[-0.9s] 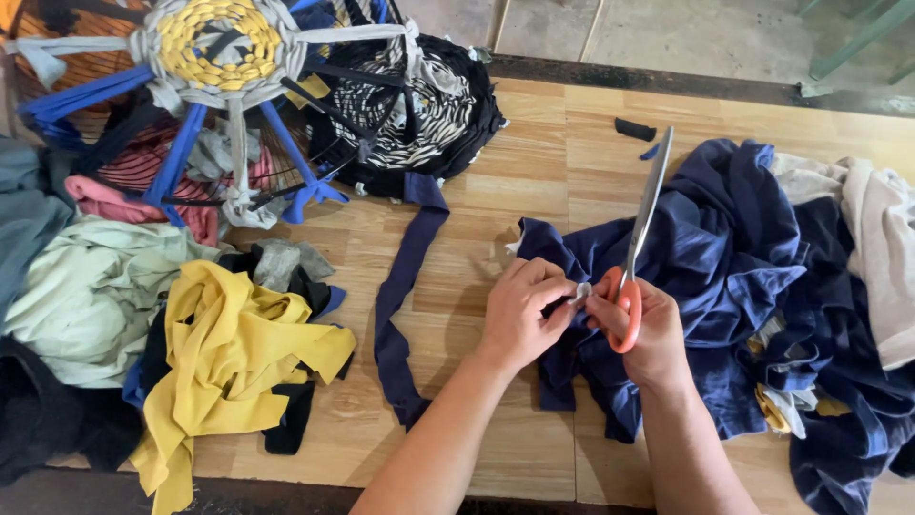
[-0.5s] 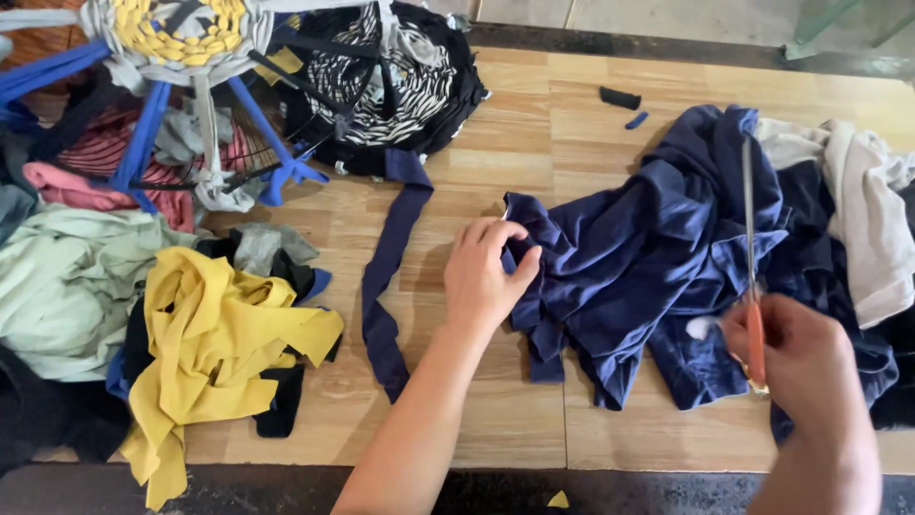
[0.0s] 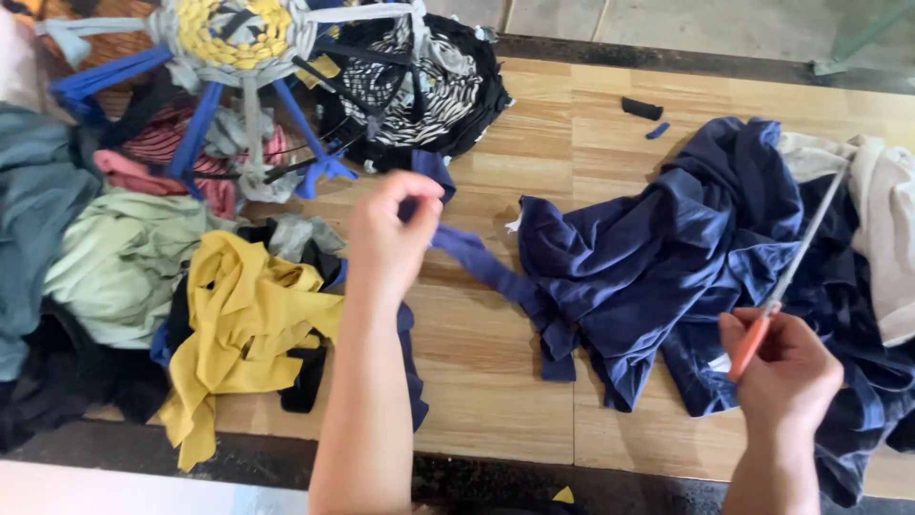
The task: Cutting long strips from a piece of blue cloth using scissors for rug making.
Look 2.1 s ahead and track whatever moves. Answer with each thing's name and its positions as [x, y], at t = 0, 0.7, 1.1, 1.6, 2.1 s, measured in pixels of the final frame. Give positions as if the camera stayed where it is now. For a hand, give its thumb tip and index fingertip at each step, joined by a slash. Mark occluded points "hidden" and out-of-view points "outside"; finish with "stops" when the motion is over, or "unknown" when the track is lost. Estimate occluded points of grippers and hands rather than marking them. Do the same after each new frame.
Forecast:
orange-handled scissors: [773, 300] [683, 285] [678, 279] [703, 279] [665, 282]
large navy blue cloth: [658, 257] [658, 257] [658, 257] [637, 217] [640, 210]
navy fabric strip with seam: [500, 279] [473, 271] [467, 239] stops
left hand: [437, 202]/[436, 192] [522, 359]/[520, 352] [525, 288]/[527, 244] [520, 86]/[513, 86] [546, 228]/[526, 194]
right hand: [727, 316]/[744, 320] [650, 301]/[658, 300] [646, 291]/[653, 294] [657, 292]/[662, 289] [637, 295]/[646, 293]

